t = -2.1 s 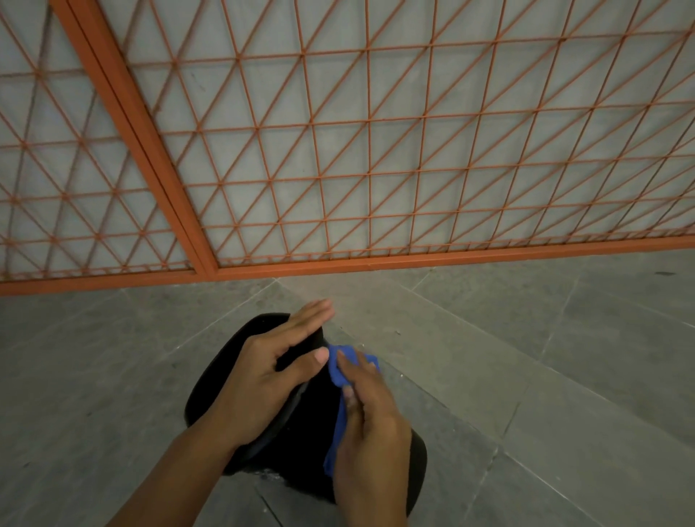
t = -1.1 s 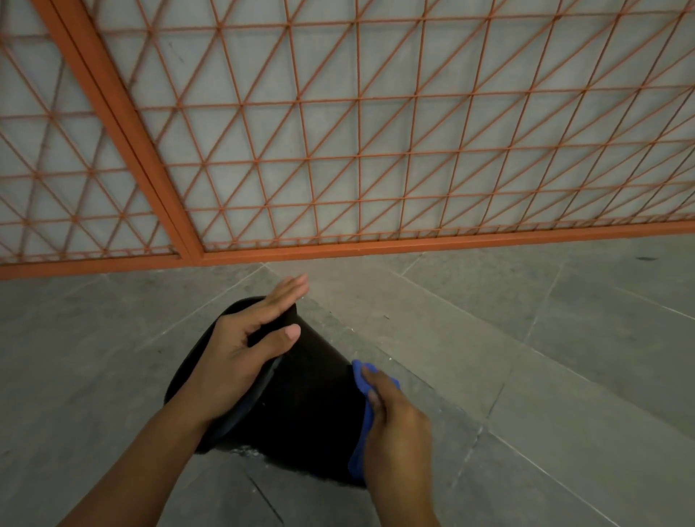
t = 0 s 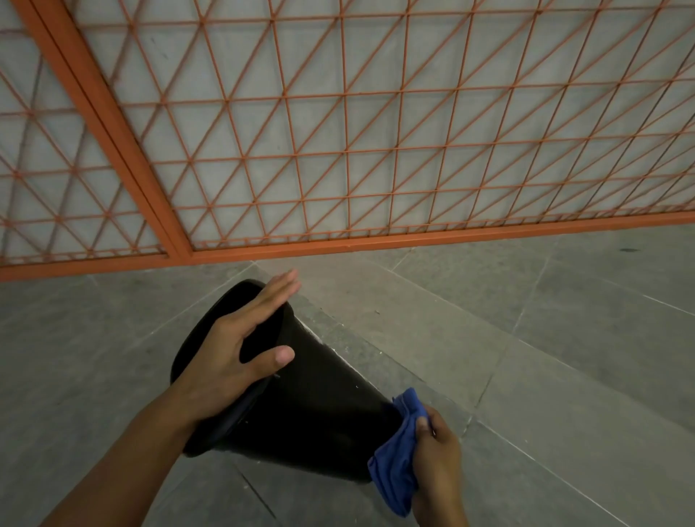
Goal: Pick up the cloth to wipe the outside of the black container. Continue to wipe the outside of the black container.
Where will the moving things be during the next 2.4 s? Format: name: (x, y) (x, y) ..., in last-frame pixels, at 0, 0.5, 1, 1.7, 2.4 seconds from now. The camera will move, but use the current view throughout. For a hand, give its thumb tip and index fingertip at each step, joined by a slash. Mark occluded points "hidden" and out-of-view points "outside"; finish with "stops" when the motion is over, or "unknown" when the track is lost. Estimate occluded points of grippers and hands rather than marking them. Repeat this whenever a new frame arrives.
black plastic bin: (288, 393) (283, 395) (280, 393) (290, 420) (294, 401)
blue cloth: (397, 454) (384, 445) (339, 407) (421, 474) (352, 466)
left hand: (301, 346)/(306, 284) (293, 319)/(270, 267) (287, 316)/(277, 264) (340, 424)/(326, 324) (328, 344)/(311, 279)
right hand: (418, 415)/(403, 398) (388, 439)/(393, 409) (357, 411)/(358, 373) (449, 444)/(446, 422) (350, 450)/(356, 424)

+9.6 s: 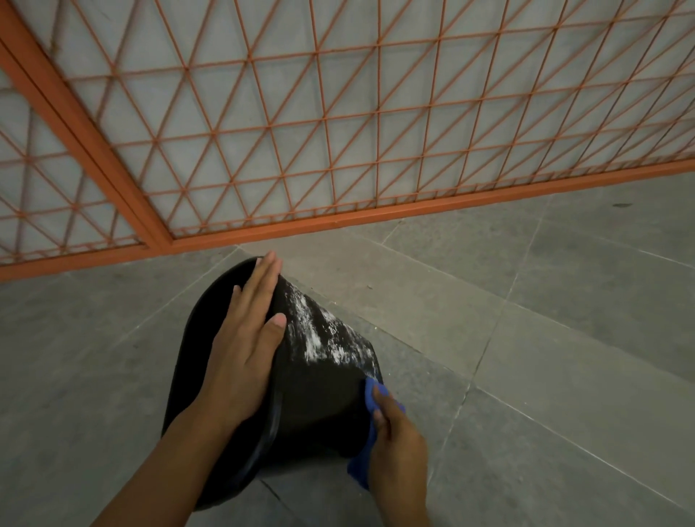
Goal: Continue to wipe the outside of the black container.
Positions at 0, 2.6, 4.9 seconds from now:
blue cloth: (369, 426) (312, 407) (354, 404)
right hand: (372, 404)/(369, 380) (314, 406)/(301, 370) (356, 393)/(347, 362)

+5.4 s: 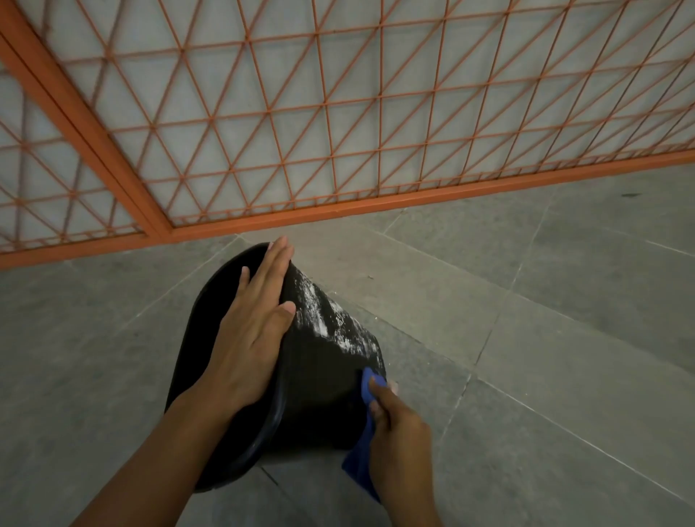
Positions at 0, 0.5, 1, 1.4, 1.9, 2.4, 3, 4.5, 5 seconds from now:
blue cloth: (367, 429) (384, 413) (338, 411) (331, 419) (327, 409) (307, 377) (317, 392) (310, 371) (315, 365)
left hand: (290, 301)/(291, 241) (285, 298)/(285, 240) (274, 298)/(276, 239) (277, 296)/(279, 240) (275, 302)/(279, 242) (283, 304)/(285, 240) (281, 305)/(287, 241) (282, 301)/(289, 237) (290, 302)/(297, 239)
right hand: (373, 394)/(364, 376) (372, 398)/(377, 376) (347, 413)/(332, 381) (304, 419)/(315, 362) (313, 456)/(325, 385) (305, 393)/(301, 347) (322, 400)/(311, 360) (318, 381)/(300, 340) (323, 386)/(318, 338)

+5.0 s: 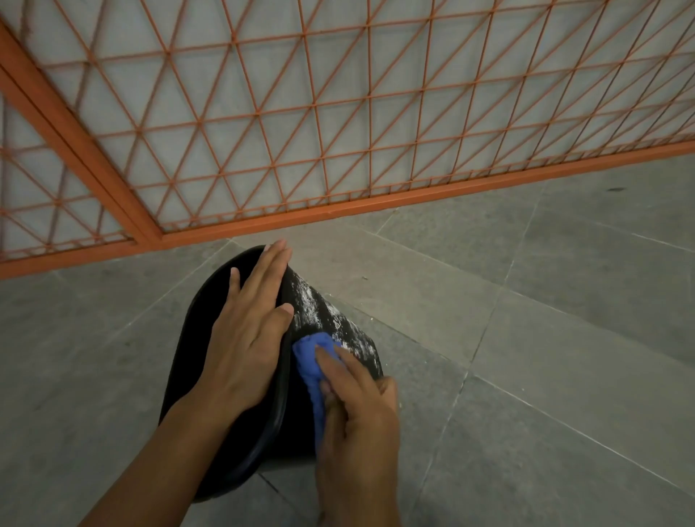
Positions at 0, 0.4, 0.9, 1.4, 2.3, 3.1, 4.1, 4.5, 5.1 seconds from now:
blue cloth: (313, 369) (319, 374) (322, 344) (326, 380) (362, 374) (363, 369) (364, 406) (343, 395) (293, 370)
left hand: (285, 307)/(291, 242) (282, 307)/(283, 245) (277, 308)/(277, 245) (270, 307)/(269, 247) (273, 307)/(276, 245) (267, 306)/(270, 250) (267, 306)/(268, 250) (261, 304)/(261, 249) (272, 309)/(279, 250)
right hand: (321, 390)/(314, 342) (317, 383)/(313, 340) (328, 351)/(318, 322) (332, 380)/(311, 365) (365, 366)/(359, 349) (368, 363)/(365, 348) (368, 393)/(362, 376) unknown

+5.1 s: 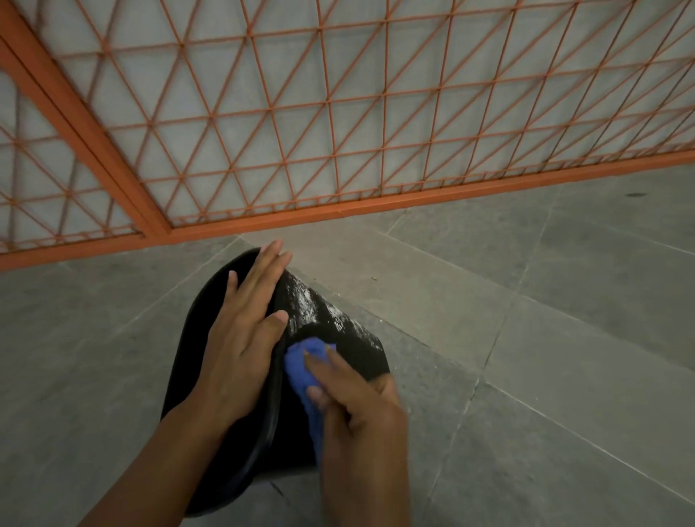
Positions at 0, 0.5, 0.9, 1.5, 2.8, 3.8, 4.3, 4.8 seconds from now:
black plastic bin: (274, 382) (278, 378) (274, 377) (280, 374) (279, 373) (282, 375) (282, 378) (288, 378)
blue cloth: (306, 375) (312, 333) (315, 344) (317, 303) (315, 319) (340, 320) (364, 367) (309, 390)
left hand: (284, 309)/(292, 249) (287, 302)/(296, 244) (280, 293)/(295, 246) (299, 290)/(293, 233) (288, 295)/(290, 237) stops
right hand: (310, 383)/(291, 345) (316, 339)/(310, 300) (321, 351)/(307, 320) (319, 309)/(311, 281) (326, 332)/(320, 299) (351, 329)/(336, 302) (364, 372)/(352, 341) (297, 415)/(299, 371)

